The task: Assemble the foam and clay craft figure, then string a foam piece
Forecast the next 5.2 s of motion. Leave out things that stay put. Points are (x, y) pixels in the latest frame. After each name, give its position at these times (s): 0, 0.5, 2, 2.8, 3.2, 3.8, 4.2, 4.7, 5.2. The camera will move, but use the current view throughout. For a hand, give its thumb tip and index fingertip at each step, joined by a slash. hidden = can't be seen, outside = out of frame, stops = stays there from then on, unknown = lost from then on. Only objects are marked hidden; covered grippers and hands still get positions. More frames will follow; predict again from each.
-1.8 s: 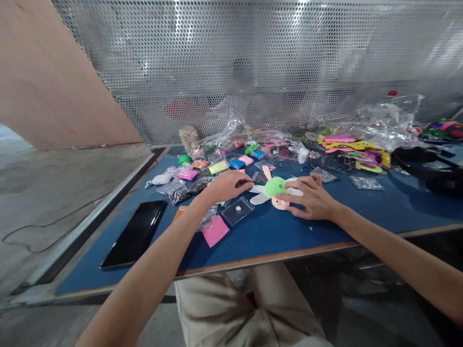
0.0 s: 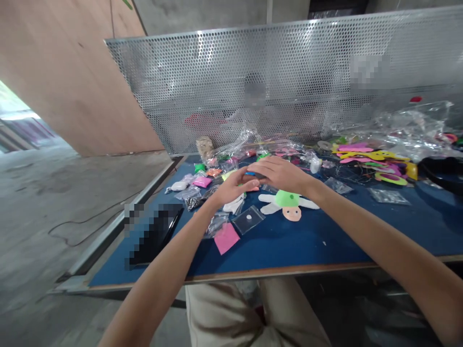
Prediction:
foam dragonfly figure with green clay body: (287, 199) (287, 199) (287, 199) (287, 199) (289, 197) (291, 179) (283, 157) (279, 164) (277, 173)
left hand: (259, 183)/(260, 174) (269, 186)/(272, 182) (269, 195)/(268, 197) (259, 180)/(268, 178) (254, 175)/(255, 176) (252, 172)/(254, 172) (253, 178)/(263, 166) (255, 181)/(259, 164) (258, 178)/(261, 172)
right hand: (259, 184)/(249, 171) (266, 190)/(255, 175) (272, 196)/(263, 192) (298, 181)/(284, 181) (295, 204)/(282, 188) (295, 187)/(284, 172) (291, 155)/(279, 156) (294, 152)/(272, 163) (295, 157)/(280, 177)

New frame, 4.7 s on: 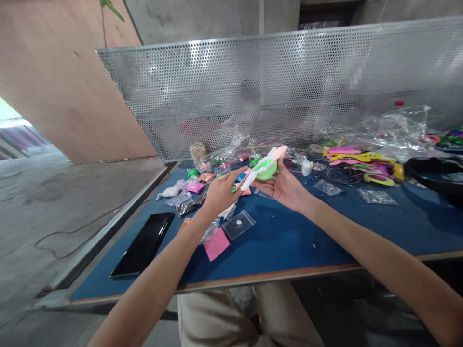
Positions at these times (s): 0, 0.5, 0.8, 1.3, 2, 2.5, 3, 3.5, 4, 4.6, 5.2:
foam dragonfly figure with green clay body: (265, 169) (262, 178) (265, 180) (261, 175) (259, 172) stops
left hand: (244, 185)/(248, 169) (247, 183)/(250, 177) (252, 185)/(254, 180) (257, 187)/(259, 190) (260, 191)/(259, 194) (260, 191)/(256, 195) unknown
right hand: (281, 157)/(261, 167) (280, 162)/(268, 181) (284, 165)/(281, 171) (280, 163)/(271, 170) (276, 166)/(269, 171) (276, 166)/(270, 170) (269, 171)/(264, 174) (269, 172)/(264, 174) (269, 172)/(262, 176) (270, 172)/(264, 175) (271, 171)/(264, 172)

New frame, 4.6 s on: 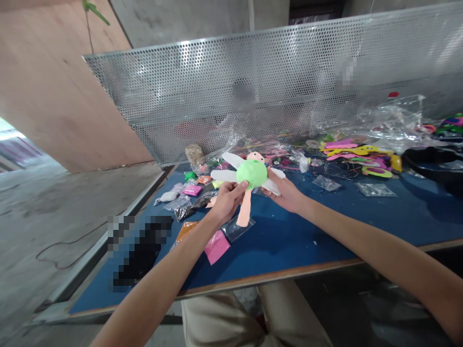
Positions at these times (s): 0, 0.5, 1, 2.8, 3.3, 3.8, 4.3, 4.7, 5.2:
foam dragonfly figure with green clay body: (252, 173) (253, 172) (254, 171) (256, 175) (251, 175) (254, 178) (255, 180) (258, 179) (263, 167)
left hand: (248, 182)/(237, 198) (251, 186)/(244, 188) (237, 181)/(239, 191) unknown

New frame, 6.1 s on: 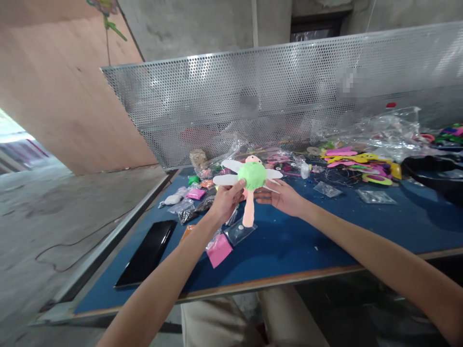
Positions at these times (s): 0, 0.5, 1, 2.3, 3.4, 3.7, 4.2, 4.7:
left hand: (245, 182)/(236, 193) (248, 187)/(240, 194) (250, 188)/(248, 185) (248, 189)/(245, 193) (248, 192)/(250, 188) (249, 189)/(250, 186) (253, 192)/(249, 185) (253, 189)/(246, 194)

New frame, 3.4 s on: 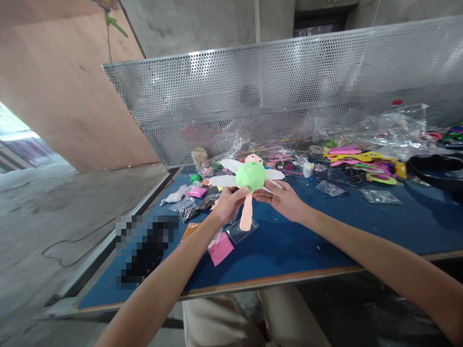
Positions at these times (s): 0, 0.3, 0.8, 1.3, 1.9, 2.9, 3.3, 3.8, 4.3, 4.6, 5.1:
left hand: (250, 190)/(251, 186) (251, 187)/(252, 184) (255, 191)/(251, 183) (255, 187)/(248, 192) (252, 183)/(248, 187) (255, 190)/(252, 185) (253, 187)/(248, 192) (247, 181)/(242, 190) (250, 184)/(245, 189) (251, 185)/(245, 193) (257, 192)/(254, 192)

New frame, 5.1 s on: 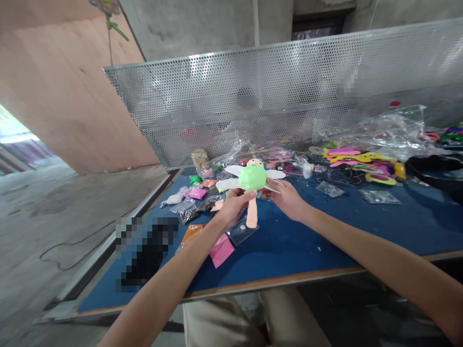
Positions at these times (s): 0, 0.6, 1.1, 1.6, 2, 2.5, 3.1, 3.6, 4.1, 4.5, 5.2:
foam dragonfly figure with green clay body: (252, 178) (250, 180) (251, 180) (253, 178) (252, 178) (252, 179) (281, 153) (275, 197) (276, 205) stops
left hand: (258, 194)/(254, 193) (256, 190)/(254, 186) (250, 186)/(244, 199) (256, 190)/(255, 192) (257, 193)/(254, 187) (257, 192)/(255, 187) (248, 188)/(248, 172) (224, 174)/(232, 179) (226, 177)/(232, 185) (251, 196)/(252, 194) (253, 191)/(252, 173)
right hand: (268, 180)/(262, 184) (266, 182)/(260, 188) (267, 181)/(262, 188) (268, 181)/(262, 184) (268, 180)/(261, 185) (267, 181)/(260, 186) (297, 155)/(289, 159) (288, 185)/(287, 195) (290, 187)/(301, 193) (264, 193)/(266, 192) (257, 202)/(249, 182)

